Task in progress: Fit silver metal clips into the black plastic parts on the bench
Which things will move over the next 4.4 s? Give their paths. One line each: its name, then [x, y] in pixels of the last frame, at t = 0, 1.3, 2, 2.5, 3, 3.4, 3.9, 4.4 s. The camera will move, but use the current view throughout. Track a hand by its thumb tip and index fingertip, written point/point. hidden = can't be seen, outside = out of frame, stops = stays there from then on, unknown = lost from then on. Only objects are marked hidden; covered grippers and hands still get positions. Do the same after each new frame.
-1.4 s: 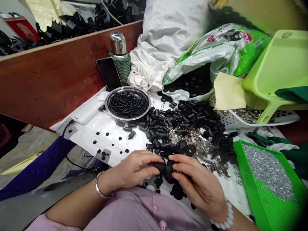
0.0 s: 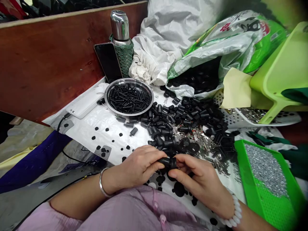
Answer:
black plastic tube socket: [165, 162] [164, 167] [163, 156] [165, 154] [160, 171] [157, 170] [162, 155] [166, 160]
round black plastic cap: [172, 164] [171, 168] [170, 156] [173, 155] [167, 176] [164, 174] [167, 155] [172, 162]
left hand: [163, 164]/[168, 158] [165, 166]/[166, 173] [162, 162]/[168, 154] [166, 159]/[170, 151] [162, 176]/[151, 183] [158, 174]/[150, 182] [161, 158]/[163, 155] [167, 164]/[172, 164]
right hand: [170, 172]/[172, 164] [173, 176]/[168, 160] [169, 160]/[170, 162] [179, 171]/[181, 137] [171, 186]/[160, 162] [169, 183]/[155, 160] [167, 157]/[161, 147] [179, 172]/[170, 150]

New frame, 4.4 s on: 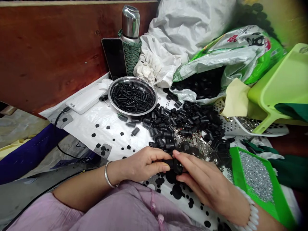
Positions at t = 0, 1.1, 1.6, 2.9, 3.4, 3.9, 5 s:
black plastic tube socket: [170, 164] [166, 155] [173, 160] [160, 146] hidden hidden hidden
round black plastic cap: [177, 166] [173, 156] [180, 162] [166, 147] hidden hidden hidden
left hand: [171, 167]/[175, 167] [166, 158]/[168, 156] [172, 163]/[177, 156] [155, 150]/[163, 143] [145, 149]/[149, 136] [146, 150]/[150, 140] [148, 153]/[154, 143]
right hand: [183, 176]/[177, 154] [173, 162]/[169, 147] [180, 171]/[177, 149] [200, 151]/[198, 130] [214, 146]/[208, 140] [207, 147]/[206, 150] [211, 165]/[207, 163]

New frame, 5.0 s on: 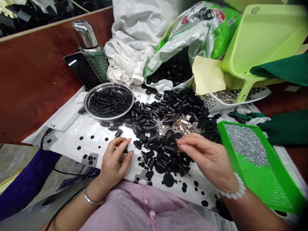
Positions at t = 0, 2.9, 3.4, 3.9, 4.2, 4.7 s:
silver metal clip: [179, 148] hidden hidden [195, 149] [168, 148] [161, 149]
round black plastic cap: hidden hidden hidden [159, 120] [151, 138] [148, 144]
left hand: [130, 151]/[131, 140] [150, 99]/[149, 95] [155, 96]/[154, 93] [159, 123]/[165, 114] [148, 133]/[161, 137] [152, 152]/[152, 136]

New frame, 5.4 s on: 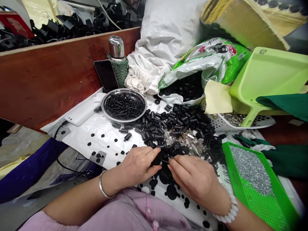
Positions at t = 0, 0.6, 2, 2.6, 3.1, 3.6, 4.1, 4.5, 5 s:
silver metal clip: [166, 162] hidden hidden hidden hidden hidden [176, 154] [199, 160] [194, 166]
round black plastic cap: [159, 157] [158, 164] [162, 166] [163, 164] [160, 166] [160, 167] [184, 157] [207, 166] [202, 170]
left hand: [160, 166]/[161, 150] [163, 175]/[161, 156] [156, 171]/[166, 157] [155, 161]/[162, 156] [155, 163]/[159, 168] [156, 162]/[162, 163] [160, 163]/[165, 156] [160, 178]/[157, 167] [156, 170]/[159, 165]
right hand: [172, 167]/[168, 165] [165, 166]/[163, 166] [169, 166]/[165, 169] [162, 171]/[161, 152] [161, 176]/[159, 155] [166, 170]/[162, 163] [187, 158]/[188, 156] [210, 166]/[212, 165] [203, 172]/[204, 170]

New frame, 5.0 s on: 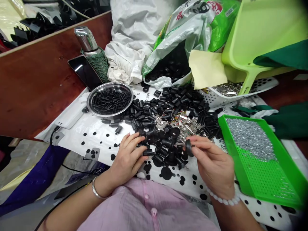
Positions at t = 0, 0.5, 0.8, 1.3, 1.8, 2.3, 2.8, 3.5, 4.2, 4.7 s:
silver metal clip: [181, 144] [167, 168] [162, 165] hidden hidden hidden [152, 147] [151, 146] [151, 148] [155, 147]
round black plastic cap: [189, 148] [162, 168] [157, 166] [149, 163] [152, 153] [151, 147] [148, 148] [147, 147] [147, 151] [151, 148]
black plastic tube socket: [148, 153] [153, 165] [151, 163] [143, 162] [147, 154] [146, 148] [144, 150] [143, 148] [144, 150] [147, 149]
left hand: [146, 156]/[148, 150] [152, 169]/[159, 161] [149, 166]/[156, 160] [143, 165]/[150, 164] [144, 157]/[148, 151] [144, 152]/[148, 145] [141, 152]/[147, 145] [141, 151]/[148, 146] [142, 152]/[148, 147] [146, 149]/[152, 145]
right hand: [190, 149]/[191, 146] [172, 170]/[166, 165] [164, 175]/[157, 159] [156, 171]/[145, 155] [153, 154]/[150, 147] [152, 150]/[154, 143] [152, 155]/[143, 140] [149, 153]/[145, 141] [145, 160]/[146, 139] [151, 160]/[151, 135]

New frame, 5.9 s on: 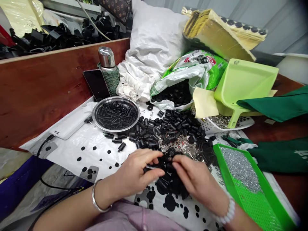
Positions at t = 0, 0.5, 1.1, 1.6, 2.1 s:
silver metal clip: [170, 161] [162, 176] [164, 184] [208, 179] [207, 179]
left hand: [162, 169]/[163, 156] [157, 170]/[159, 172] [166, 186]/[164, 189] [152, 166]/[151, 172] [168, 182]/[165, 179]
right hand: [177, 163]/[174, 163] [174, 184]/[168, 179] [168, 195]/[163, 178] [210, 176]/[210, 171] [213, 180]/[213, 177]

